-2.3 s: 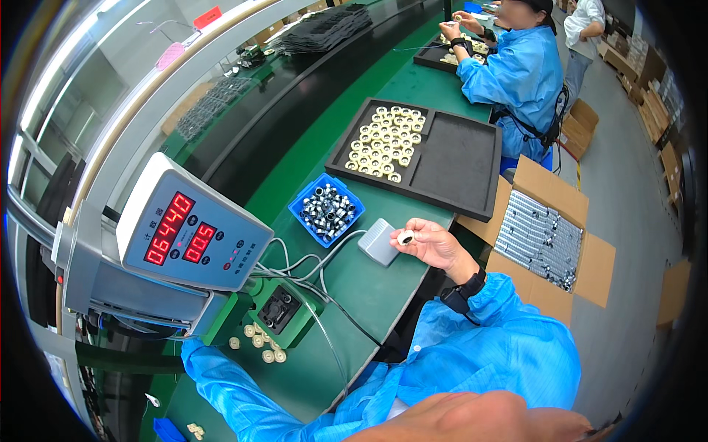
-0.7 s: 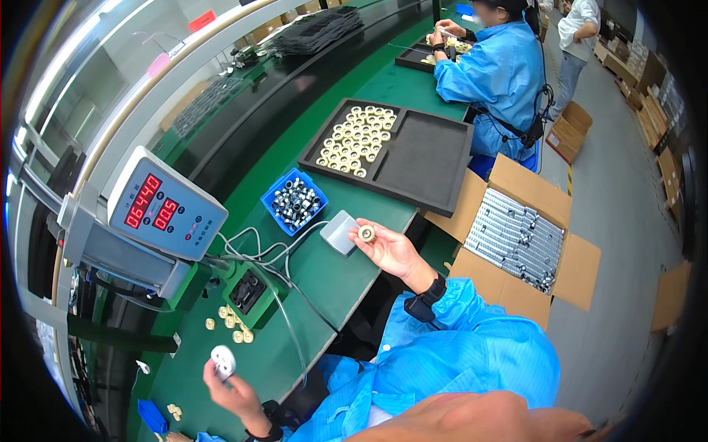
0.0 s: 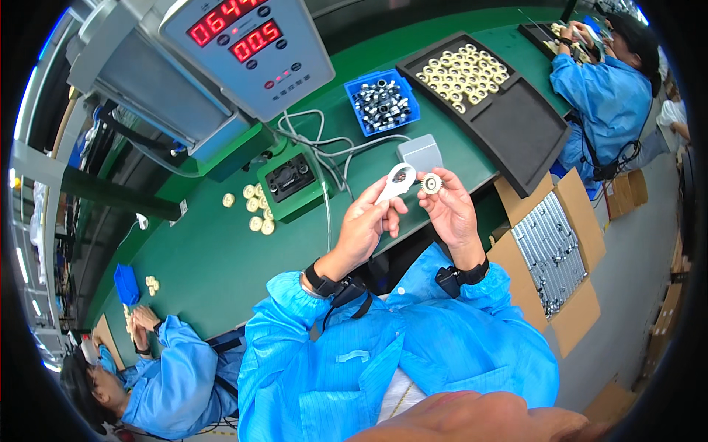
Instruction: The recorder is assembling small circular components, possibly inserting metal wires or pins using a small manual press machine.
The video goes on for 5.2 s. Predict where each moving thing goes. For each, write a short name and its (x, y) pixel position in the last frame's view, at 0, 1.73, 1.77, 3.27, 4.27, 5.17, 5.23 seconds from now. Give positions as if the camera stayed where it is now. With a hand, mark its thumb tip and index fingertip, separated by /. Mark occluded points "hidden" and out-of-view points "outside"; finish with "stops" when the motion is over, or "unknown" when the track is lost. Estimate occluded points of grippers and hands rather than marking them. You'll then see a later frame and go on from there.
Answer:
white plastic housing with wire: (398, 180) (400, 191) (401, 191) (405, 199) (409, 203) outside hidden
cream gear with metal insert: (431, 183) (411, 190) (411, 189) (410, 190) (410, 196) hidden hidden
left hand: (385, 201)/(390, 175) (394, 212)/(399, 184) (395, 212)/(399, 184) (391, 210)/(407, 191) (389, 224)/(382, 186) (374, 272)/(392, 249) (373, 272)/(390, 249)
right hand: (444, 188)/(435, 169) (411, 204)/(415, 182) (411, 204)/(415, 182) (426, 193)/(415, 184) (400, 215)/(385, 218) outside outside

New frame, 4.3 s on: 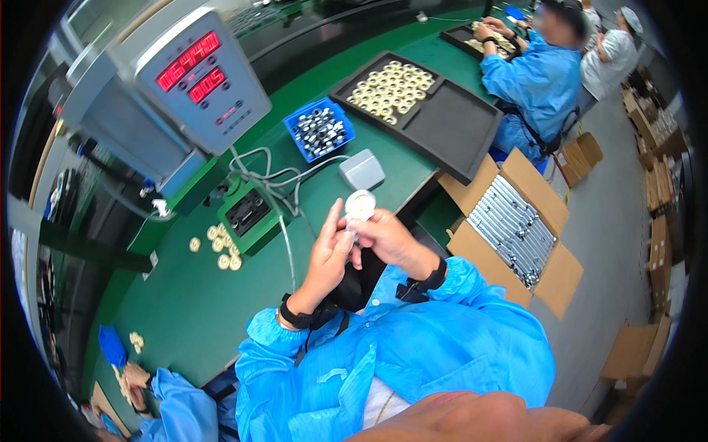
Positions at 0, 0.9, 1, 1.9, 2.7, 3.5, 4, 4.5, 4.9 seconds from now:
white plastic housing with wire: (360, 208) (348, 27) hidden hidden hidden (325, 37) (325, 37) (325, 37) hidden
white plastic housing with wire: hidden hidden hidden hidden (319, 86) (329, 208) (320, 203) stops
cream gear with metal insert: hidden hidden hidden hidden hidden hidden (394, 110) (349, 172) (354, 180)
left hand: (346, 231)/(334, 200) (343, 281)/(355, 257) (342, 281)/(353, 257) (337, 285)/(354, 260) (338, 253)/(336, 224) (323, 209)/(341, 204) (297, 200)/(329, 194) (300, 202)/(318, 187) (299, 204)/(312, 183)
right hand: (354, 221)/(342, 228) (350, 21)/(334, 24) (337, 22)/(325, 28) (235, 66)/(237, 61) (321, 84)/(308, 71) (394, 114)/(396, 107) (394, 110)/(397, 109) (354, 169)/(344, 164) (367, 170)/(347, 165)

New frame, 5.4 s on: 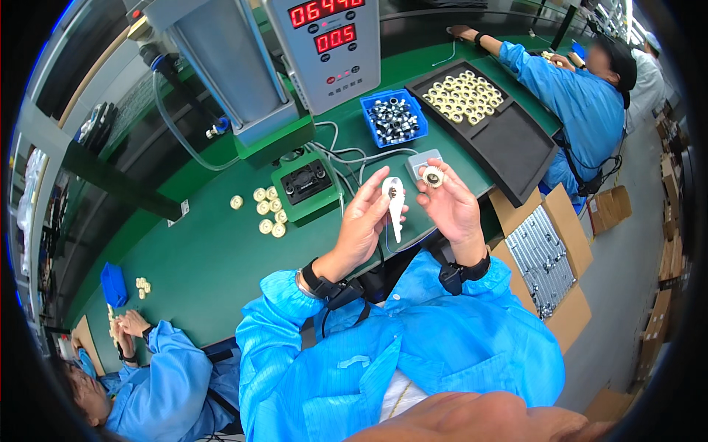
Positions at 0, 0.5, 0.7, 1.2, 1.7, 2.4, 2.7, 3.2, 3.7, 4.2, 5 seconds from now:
cream gear with metal insert: (433, 177) (419, 191) (414, 193) (410, 198) (410, 197) (407, 201) (408, 202) (408, 205) (415, 201) (412, 202) (409, 205)
left hand: (384, 194)/(387, 171) (392, 201)/(394, 174) (395, 204)/(396, 177) (398, 208)/(398, 180) (401, 207)/(400, 181) (397, 211)/(397, 184) (398, 212)/(396, 185) (396, 212)/(399, 188) stops
right hand: (446, 177)/(429, 160) (421, 204)/(422, 176) (415, 208)/(418, 182) (411, 212)/(413, 187) (412, 210)/(413, 190) (410, 214)/(410, 193) (410, 215)/(411, 194) (411, 217)/(412, 197) (417, 217)/(418, 194) (415, 215)/(416, 195) (414, 215)/(411, 199)

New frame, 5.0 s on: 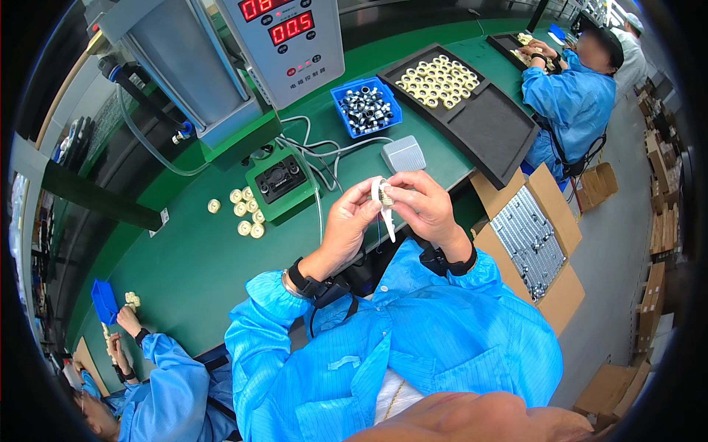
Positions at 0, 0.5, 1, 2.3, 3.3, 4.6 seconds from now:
cream gear with metal insert: (386, 194) (387, 192) (389, 195) (395, 195) (393, 197) (372, 188)
left hand: (377, 202)/(379, 178) (380, 203)/(377, 177) (381, 205)/(377, 178) (385, 205)/(385, 181) (388, 209)/(389, 185) (369, 190)/(370, 176)
right hand: (393, 204)/(388, 188) (389, 207)/(391, 187) (390, 210)/(393, 188) (398, 210)/(398, 189) (396, 211)/(395, 189) (379, 225)/(371, 219)

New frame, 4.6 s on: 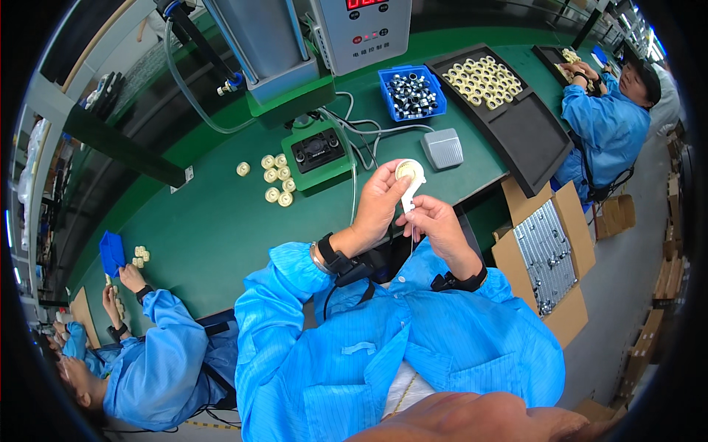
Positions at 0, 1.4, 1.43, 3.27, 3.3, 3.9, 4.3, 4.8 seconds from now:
white plastic housing with wire: (409, 179) (535, 50) (542, 54) (515, 82) (504, 77) (474, 35) (467, 34) (448, 33)
cream gear with metal insert: (409, 173) (526, 50) (529, 55) (487, 85) (476, 83) hidden hidden hidden
left hand: (406, 175)/(409, 162) (421, 200)/(424, 192) (419, 201)/(422, 193) (416, 205)/(419, 197) (416, 205)/(419, 197) (422, 210)/(426, 204) (417, 209)/(419, 202) (416, 207)/(419, 201)
right hand: (410, 211)/(402, 204) (505, 81)/(498, 73) (502, 86)/(495, 77) (489, 126)/(466, 111) (479, 116)/(455, 103) (457, 32)/(454, 30) (411, 24)/(403, 25) (396, 79)/(394, 70)

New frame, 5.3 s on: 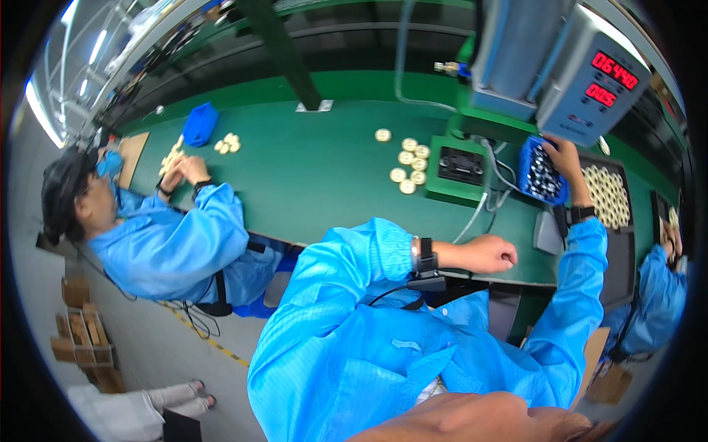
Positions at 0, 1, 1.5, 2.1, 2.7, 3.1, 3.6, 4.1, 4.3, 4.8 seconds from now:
cream gear with metal insert: hidden hidden hidden hidden (607, 210) (594, 206) (586, 212) (578, 214) stops
left hand: (508, 267)/(510, 261) (504, 269)/(507, 264) (511, 282)/(515, 277) (402, 180)/(398, 165) (394, 188)/(396, 164) (397, 190)/(397, 167) (394, 182)/(396, 158) (475, 261)/(483, 245) (484, 277)/(491, 270) (479, 272)/(485, 270)
right hand: (545, 144)/(547, 136) (602, 222)/(606, 213) (601, 218)/(607, 214) (599, 215)/(603, 207) (602, 205)/(607, 196) (587, 209)/(605, 196) (581, 214)/(595, 204) (573, 220)/(585, 207) stops

